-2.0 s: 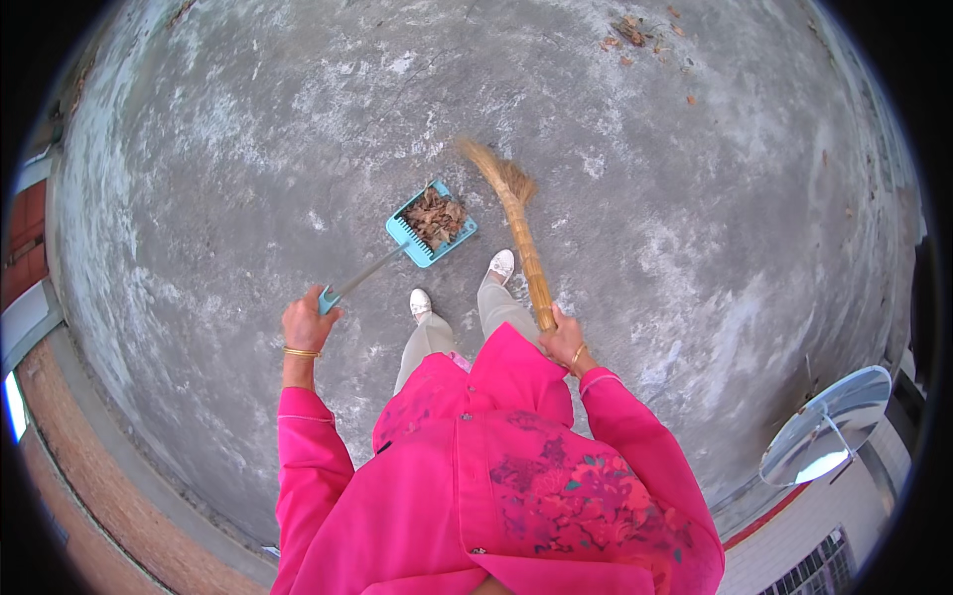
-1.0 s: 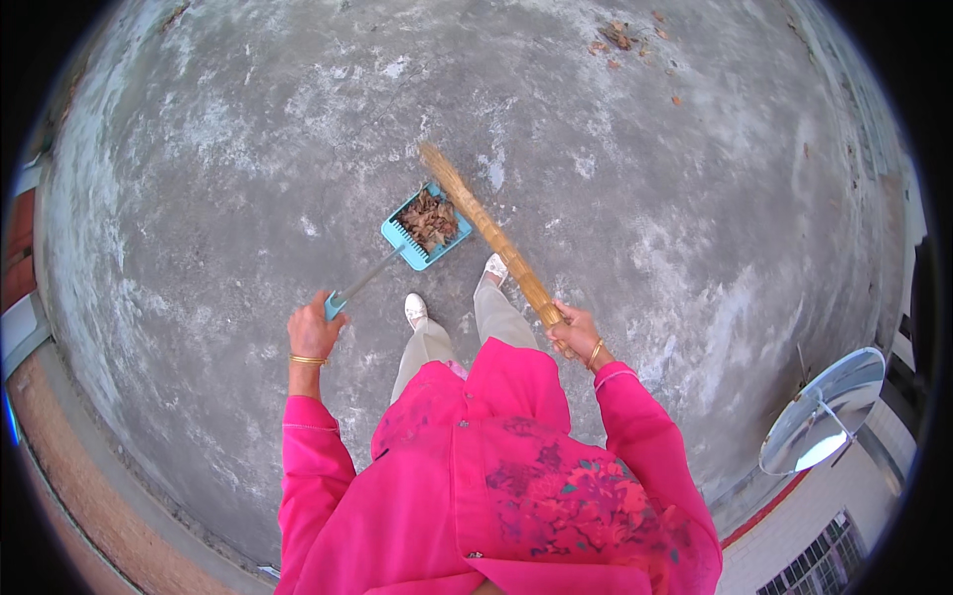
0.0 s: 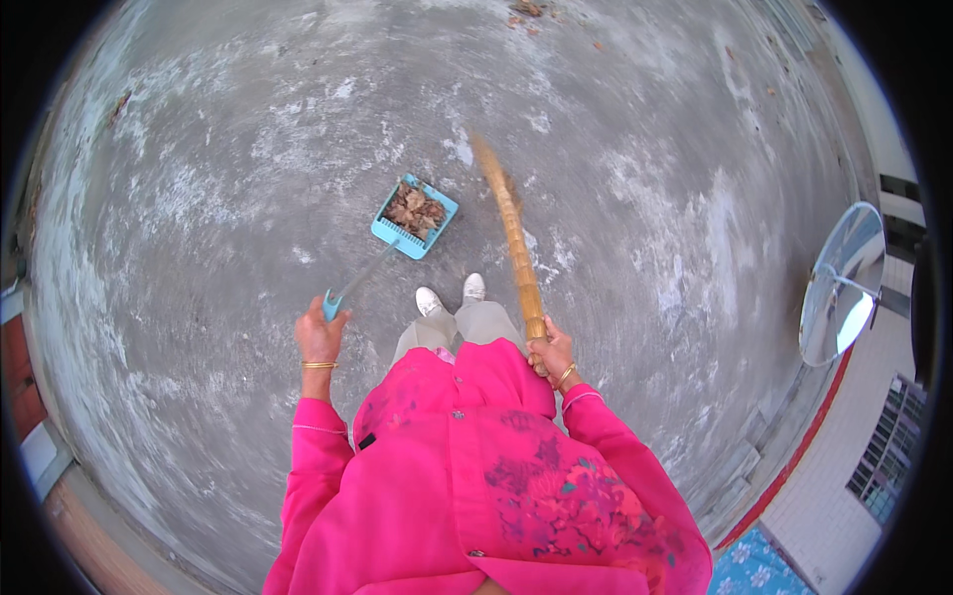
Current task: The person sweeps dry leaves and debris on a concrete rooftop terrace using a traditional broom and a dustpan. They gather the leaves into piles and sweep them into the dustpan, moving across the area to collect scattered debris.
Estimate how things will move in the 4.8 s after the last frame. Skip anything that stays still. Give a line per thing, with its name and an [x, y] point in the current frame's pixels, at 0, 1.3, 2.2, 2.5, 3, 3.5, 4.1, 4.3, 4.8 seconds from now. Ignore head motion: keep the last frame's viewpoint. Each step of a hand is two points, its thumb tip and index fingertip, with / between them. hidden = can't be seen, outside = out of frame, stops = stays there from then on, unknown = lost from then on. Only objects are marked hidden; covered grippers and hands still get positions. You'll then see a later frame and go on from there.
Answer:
straw broom: [511, 223] [506, 190] [460, 158] [471, 184] [428, 218] [427, 204] [438, 179] [433, 221] [428, 180]
blue long-handled dustpan: [411, 223] [398, 243] [395, 228] [393, 223] [391, 223] [388, 224] [378, 219] [367, 221] [344, 189]
left hand: [344, 314]/[329, 302] [333, 352]/[318, 340] [343, 321]/[324, 311] [342, 310]/[324, 301] [345, 303]/[328, 291] [340, 304]/[323, 294] [343, 296]/[322, 286] [344, 292]/[325, 282] [325, 290]/[306, 288]
right hand: [530, 342]/[544, 317] [510, 275]/[517, 263] [511, 226]/[507, 204] [552, 258]/[544, 233] [502, 296]/[500, 269] [512, 278]/[507, 254] [487, 240]/[483, 223] [500, 301]/[496, 276] [522, 266]/[515, 236]

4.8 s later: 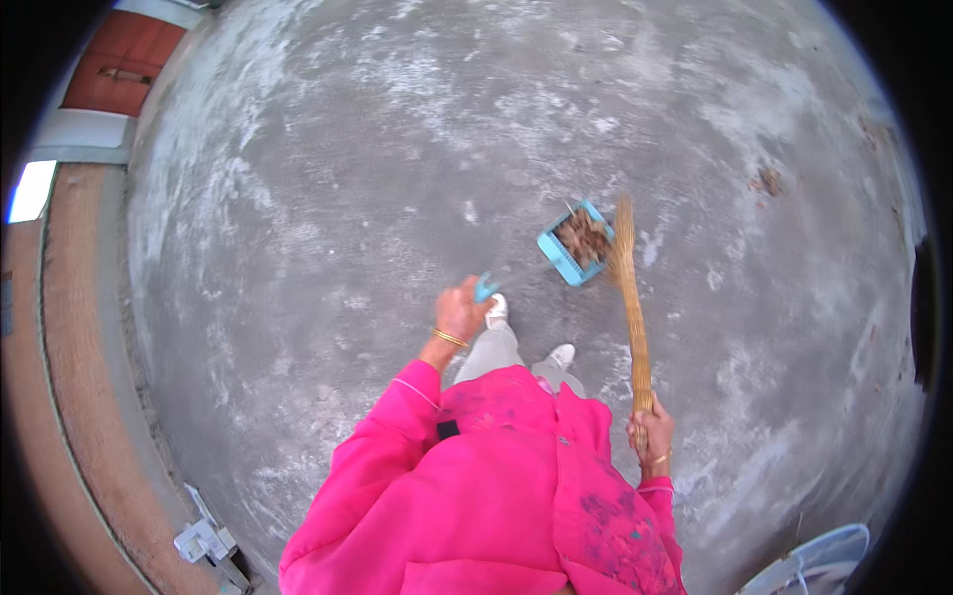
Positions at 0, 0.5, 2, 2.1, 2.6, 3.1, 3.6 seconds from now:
straw broom: [630, 295] [633, 305] [418, 127] [394, 140] [319, 186] [355, 89] [360, 61]
blue long-handled dustpan: [575, 247] [573, 147] [291, 162] [280, 172] [251, 199] [264, 163] [295, 84]
left hand: [492, 303]/[478, 287] [441, 239]/[431, 228] [250, 273]/[243, 278] [240, 279]/[233, 283] [228, 289]/[223, 296] [222, 234]/[217, 239] [233, 146]/[229, 149]
right hand: [637, 417]/[648, 389] [634, 402]/[643, 386] [462, 152]/[463, 157] [440, 150]/[441, 154] [350, 189]/[355, 189] [375, 93]/[379, 95] [373, 74]/[375, 76]

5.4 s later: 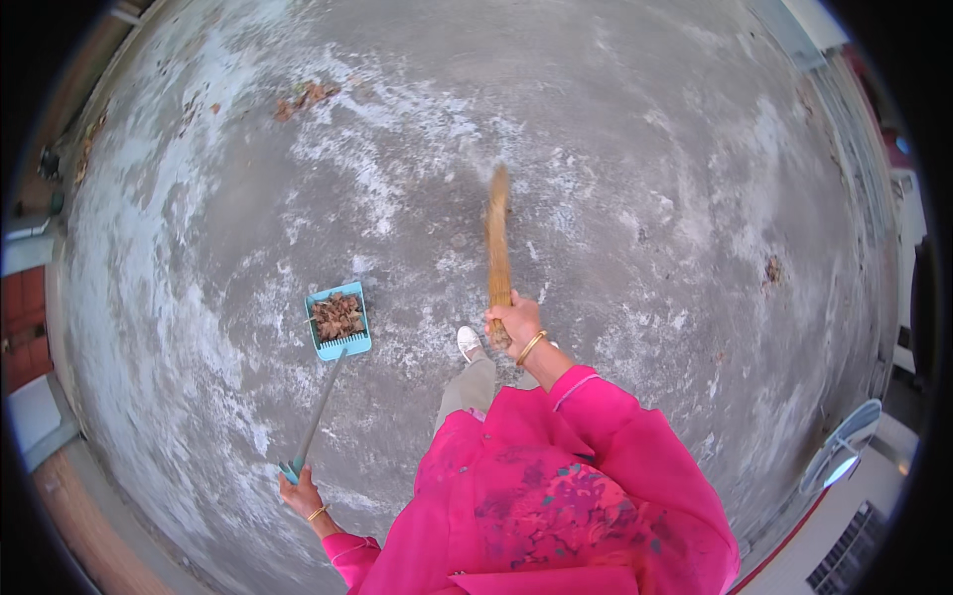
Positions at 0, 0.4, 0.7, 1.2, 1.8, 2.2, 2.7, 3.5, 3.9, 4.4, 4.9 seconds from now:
straw broom: [499, 245] [483, 160] [612, 196] [773, 316] [768, 409] [772, 417] [829, 346] [827, 324] [838, 341] [838, 333] [846, 351]
blue long-handled dustpan: [338, 324] [423, 263] [522, 228] [671, 220] [781, 274] [810, 305] [828, 299] [838, 279] [842, 283] [838, 291] [837, 295]
left hand: [306, 468]/[300, 469] [329, 420]/[313, 413] [415, 363]/[393, 351] [607, 248]/[595, 232] [760, 223]/[758, 212] [807, 245]/[807, 237] [831, 251]/[832, 242] [837, 238]/[838, 232] [839, 244]/[840, 238] [841, 257]/[841, 250] [844, 268]/[844, 261]
right hand: [489, 308]/[495, 291] [496, 224]/[496, 213] [621, 262]/[613, 252] [762, 355]/[759, 355] [746, 422]/[745, 424] [766, 404]/[764, 408] [821, 356]/[818, 356] [823, 318]/[821, 320] [832, 341]/[831, 342] [833, 340]/[832, 341] [838, 353]/[837, 354]

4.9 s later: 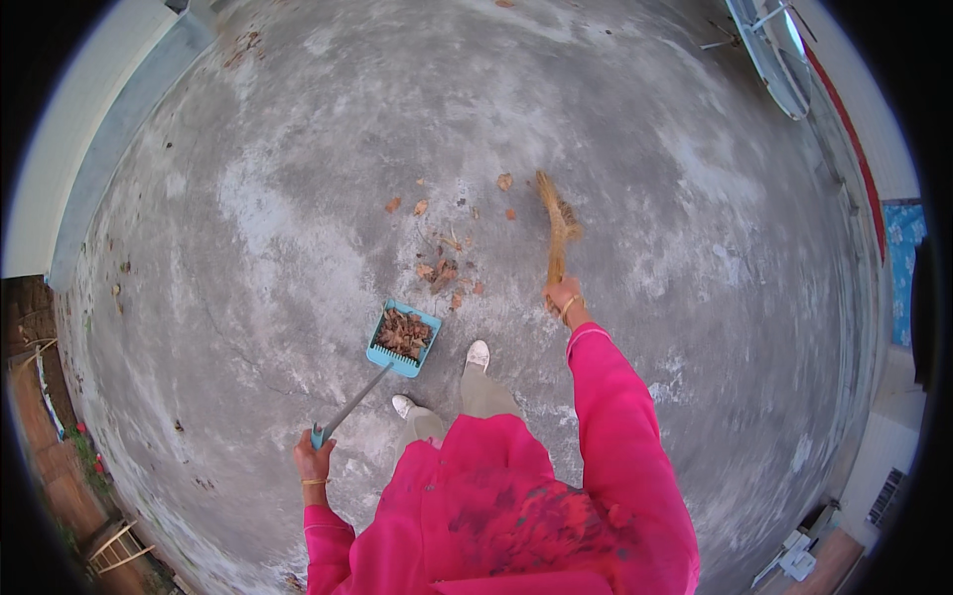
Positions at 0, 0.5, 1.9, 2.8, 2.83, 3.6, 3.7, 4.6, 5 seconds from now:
straw broom: [558, 231] [492, 254] [427, 210] [427, 175] [428, 177] [433, 268] [438, 273] [407, 337] [412, 356]
blue long-handled dustpan: [402, 342] [394, 327] [368, 326] [362, 324] [361, 325] [360, 334] [360, 337] [354, 362] [350, 380]
pile of dry leaves: [441, 274] [441, 274] [441, 274] [441, 274] [441, 274] [448, 287] [430, 291] [392, 318] [393, 325]
right hand: [544, 292]/[547, 290] [525, 337]/[527, 316] [472, 280]/[472, 258] [468, 235]/[465, 221] [471, 235]/[466, 221] [528, 310]/[509, 289] [545, 319]/[526, 296] [481, 415]/[479, 383] [478, 425]/[474, 393]

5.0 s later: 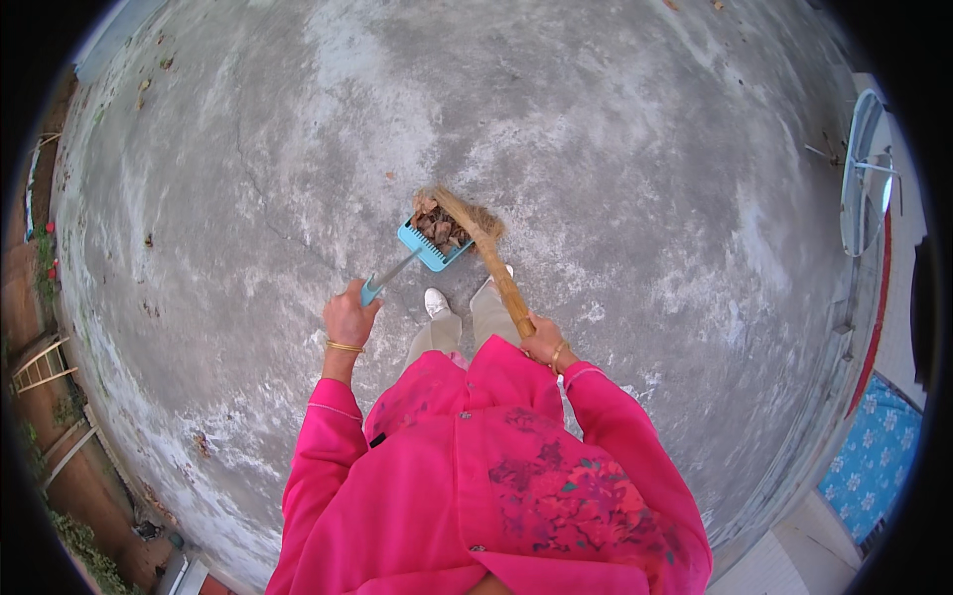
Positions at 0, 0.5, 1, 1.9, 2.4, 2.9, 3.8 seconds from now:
straw broom: [487, 250] [528, 255] [468, 246] [494, 202] [482, 199] [419, 165] [452, 240]
blue long-handled dustpan: [433, 239] [416, 242] [383, 269] [394, 267] [400, 257] [396, 257] [380, 284]
pile of dry leaves: [441, 223] [422, 222] [393, 251] [404, 251] [406, 247] [404, 248] [392, 265]
left hand: [378, 303]/[364, 285] [342, 338]/[328, 322] [317, 367]/[304, 353] [329, 374]/[317, 360] [349, 380]/[334, 368] [358, 387]/[342, 375] [355, 382]/[341, 371]
right hand: [523, 343]/[528, 312] [530, 341]/[537, 322] [476, 320]/[478, 309] [519, 300]/[531, 275] [538, 278]/[536, 257] [493, 215]/[481, 199] [509, 312]/[510, 282]

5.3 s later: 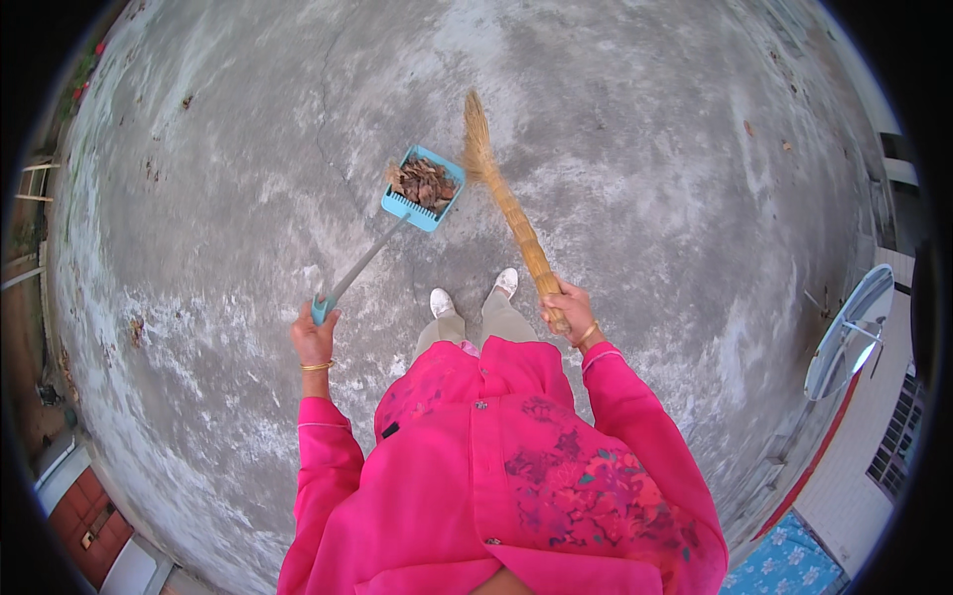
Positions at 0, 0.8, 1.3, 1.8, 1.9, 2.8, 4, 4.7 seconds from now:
straw broom: [503, 196] [493, 234] [646, 114] [597, 94] [633, 91] [692, 42] [800, 124] [810, 175]
blue long-handled dustpan: [420, 193] [416, 126] [467, 64] [526, 11] [545, 8] outside [768, 59] [793, 98]
pile of dry leaves: [423, 183] [418, 117] [468, 58] [527, 6] [547, 4] outside [769, 59] [795, 99]
left hand: [333, 314]/[321, 302] [306, 240]/[294, 231] [346, 146]/[327, 142] [431, 27]/[418, 22] [452, 11]/[441, 7] outside [752, 10]/[750, 6] [782, 46]/[781, 43]
right hand: [543, 300]/[547, 275] [529, 269]/[528, 276] [640, 173]/[640, 169] [623, 135]/[618, 139] [654, 129]/[652, 135] [699, 58]/[699, 61] [797, 131]/[796, 133] [804, 162]/[803, 164]

